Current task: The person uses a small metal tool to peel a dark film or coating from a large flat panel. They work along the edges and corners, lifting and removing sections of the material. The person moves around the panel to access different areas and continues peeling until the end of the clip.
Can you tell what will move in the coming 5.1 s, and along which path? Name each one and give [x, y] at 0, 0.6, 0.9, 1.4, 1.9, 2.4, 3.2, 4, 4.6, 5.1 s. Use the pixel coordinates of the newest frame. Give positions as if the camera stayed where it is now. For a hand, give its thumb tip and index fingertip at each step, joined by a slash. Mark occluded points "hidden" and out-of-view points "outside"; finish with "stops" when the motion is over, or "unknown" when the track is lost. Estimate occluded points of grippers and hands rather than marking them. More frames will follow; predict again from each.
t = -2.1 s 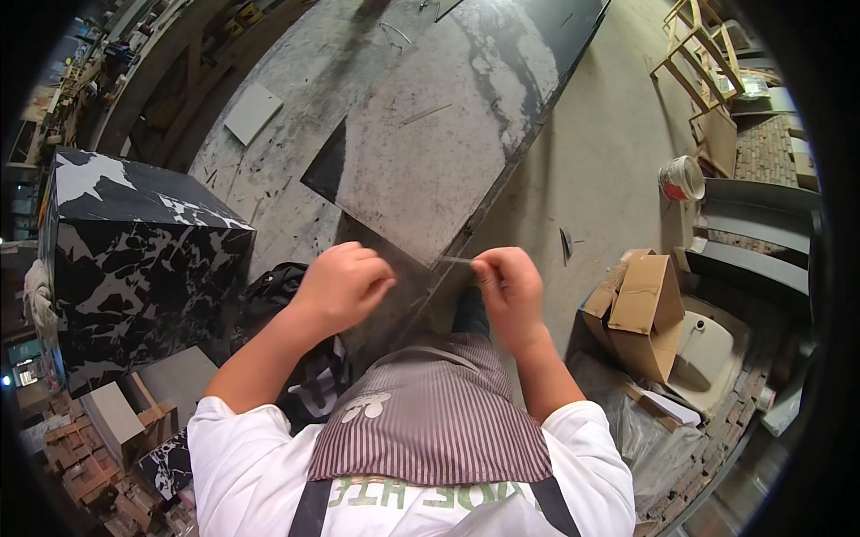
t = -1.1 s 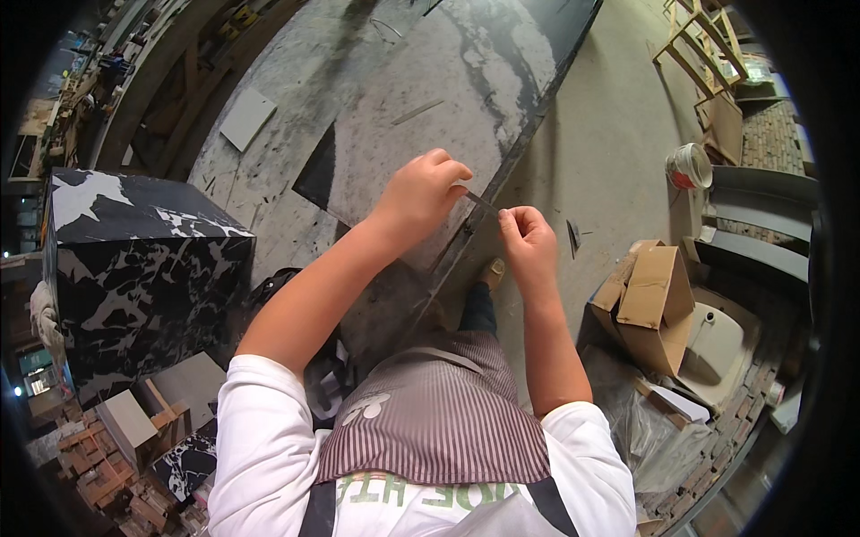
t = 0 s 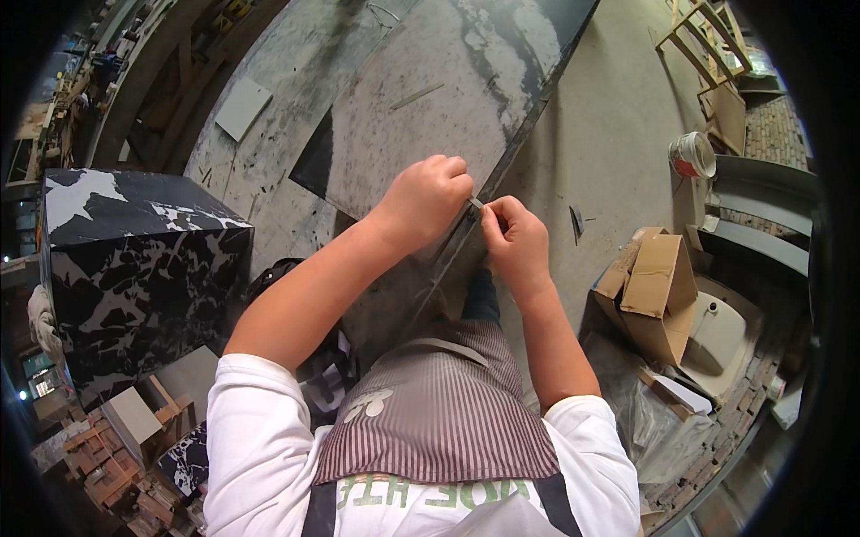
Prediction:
thin metal blade: [477, 204] [470, 215] [462, 230] [448, 249] [444, 256] [441, 257] [431, 261] [362, 317] [349, 316] [360, 336]
left hand: [457, 196]/[458, 195] [450, 206]/[451, 206] [440, 224]/[439, 222] [425, 245]/[422, 243] [420, 249]/[418, 244] [422, 249]/[422, 247] [407, 252]/[408, 247] [321, 332]/[349, 334] [347, 341]/[351, 328] [351, 336]/[359, 333]
right hand: [484, 211]/[489, 217] [478, 220]/[482, 229] [469, 238]/[472, 245] [453, 257]/[459, 264] [454, 265]/[453, 270] [442, 272]/[450, 283] [432, 273]/[437, 282] [375, 325]/[372, 320] [367, 323]/[364, 314] [369, 341]/[366, 335]

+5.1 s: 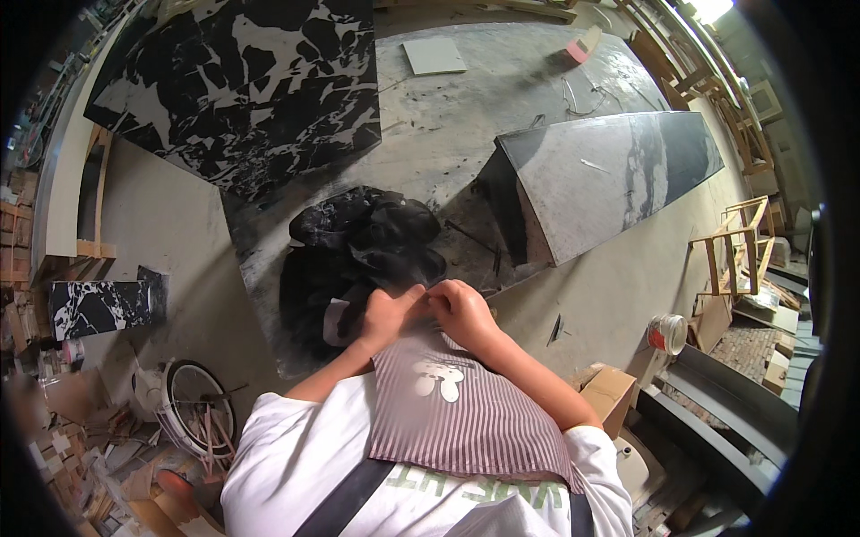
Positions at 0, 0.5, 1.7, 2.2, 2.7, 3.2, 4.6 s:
thin metal blade: [429, 290] [459, 272] [595, 311] [578, 280] [540, 238] [550, 232] [547, 261]
left hand: [417, 286]/[421, 289] [403, 319]/[391, 329] [587, 321]/[585, 319] [579, 290]/[575, 290] [537, 253]/[543, 253] [540, 243]/[537, 241] [550, 266]/[539, 261]
right hand: [434, 299]/[434, 294] [472, 294]/[468, 288] [606, 310]/[599, 304] [580, 271]/[575, 267] [531, 230]/[530, 221] [557, 226]/[558, 215] [554, 255]/[552, 244]

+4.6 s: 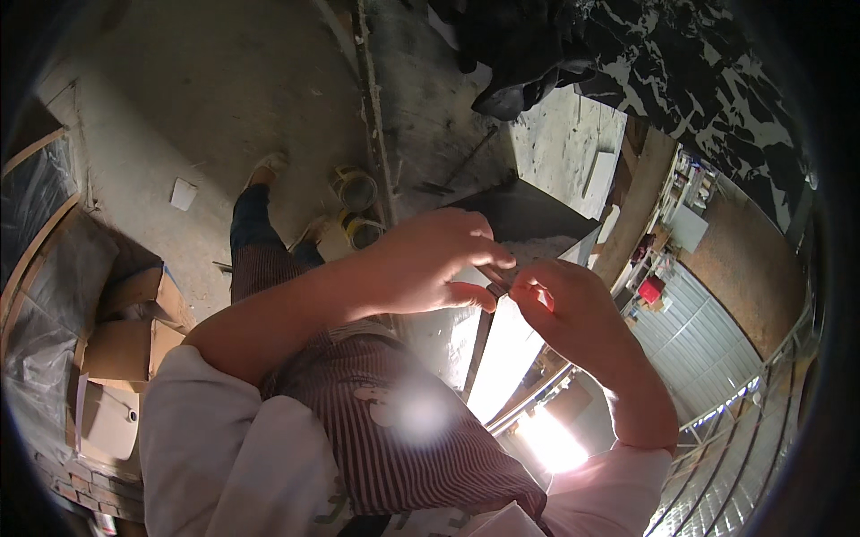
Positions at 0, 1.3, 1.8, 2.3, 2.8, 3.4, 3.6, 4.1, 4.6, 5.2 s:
thin metal blade: [496, 281] [484, 258] [484, 257] [488, 261] [492, 256] [493, 268] [495, 280] [491, 299] [487, 318] [482, 336]
left hand: [490, 287]/[497, 269] [480, 272]/[476, 268] [482, 274]/[480, 273] [482, 272]/[477, 272] [481, 266]/[473, 264] [479, 270]/[478, 269] [476, 278]/[477, 280] [474, 293]/[475, 296] [472, 310]/[473, 315] [469, 329]/[471, 333]
right hand: [518, 294]/[522, 288] [486, 240]/[501, 235] [484, 245]/[494, 237] [489, 249]/[497, 241] [505, 253]/[513, 245] [514, 280]/[518, 273] [511, 288]/[517, 282] [506, 307]/[511, 304] [501, 326]/[505, 324] [496, 344]/[498, 343]

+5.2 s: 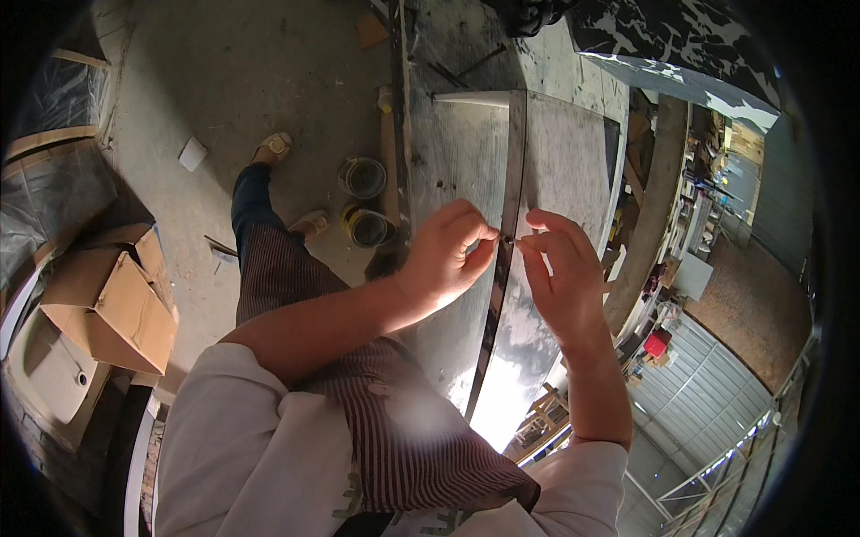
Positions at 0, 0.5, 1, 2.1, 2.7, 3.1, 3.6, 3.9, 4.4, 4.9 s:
thin metal blade: [508, 239] [502, 274] [494, 308] [473, 89] outside outside outside [516, 19] [495, 277] [500, 250]
crumpled black cloth: [531, 13] [531, 13] [531, 13] [531, 13] [531, 13] outside stops
left hand: [488, 240]/[493, 234] [482, 274]/[485, 270] [476, 307]/[479, 305] [440, 119]/[426, 120] outside outside outside [489, 36]/[481, 40] [479, 274]/[480, 269] [488, 252]/[483, 248]
right hand: [528, 245]/[530, 241] [518, 279]/[523, 277] [508, 316]/[512, 314] [551, 86]/[544, 73] [509, 6]/[508, 12] outside [519, 2]/outside [562, 9]/outside [515, 278]/[514, 268] [512, 258]/[517, 252]

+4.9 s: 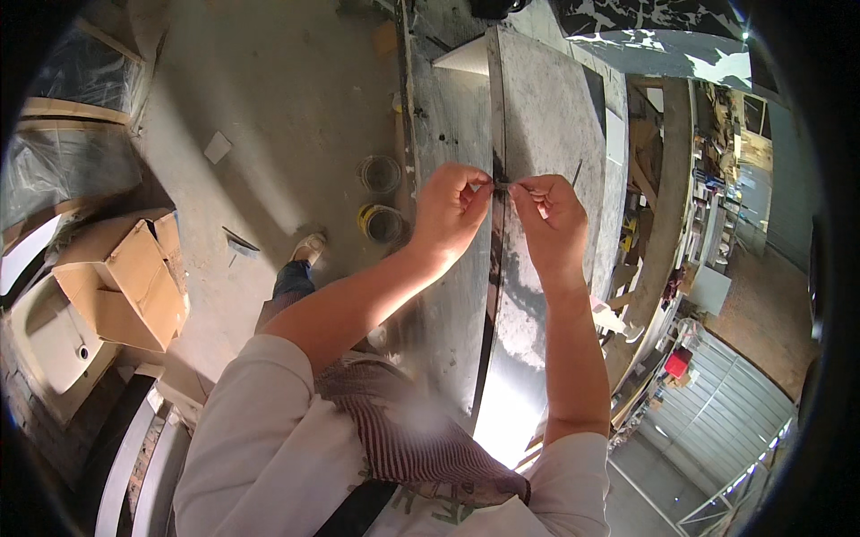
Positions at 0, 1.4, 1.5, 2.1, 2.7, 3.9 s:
thin metal blade: [501, 185] [501, 283] [501, 285] [495, 325] [487, 367] [474, 422]
left hand: [489, 190]/[484, 185] [484, 280]/[485, 280] [484, 282]/[484, 282] [483, 320]/[480, 322] [476, 361]/[475, 364] [466, 416]/[467, 417]
right hand: [513, 191]/[518, 186] [514, 292]/[516, 288] [514, 294]/[515, 290] [507, 332]/[509, 331] [500, 374]/[501, 373] [483, 428]/[484, 430]

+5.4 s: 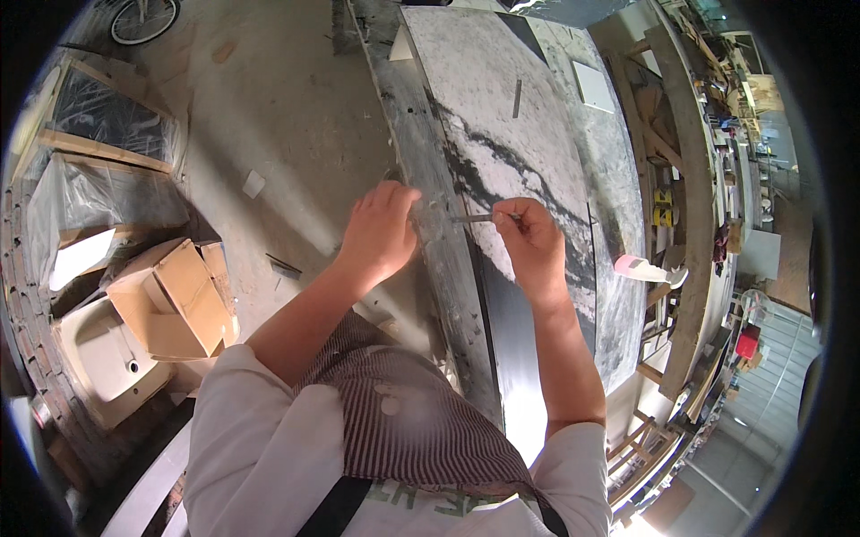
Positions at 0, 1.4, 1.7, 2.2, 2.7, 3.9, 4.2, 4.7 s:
thin metal blade: [473, 217] [459, 182] [459, 193] [456, 186] [458, 193] [474, 268] [478, 293] [483, 331]
left hand: [420, 216]/[415, 201] [448, 185]/[441, 194] [451, 197]/[444, 207] [444, 188]/[436, 200] [450, 195]/[439, 208] [467, 269]/[455, 282] [471, 295]/[462, 302] [477, 335]/[467, 340]
right hand: [497, 216]/[497, 208] [474, 180]/[474, 173] [476, 195]/[477, 188] [474, 186]/[473, 181] [474, 192]/[476, 188] [490, 270]/[490, 265] [495, 296]/[495, 291] [500, 335]/[501, 332]

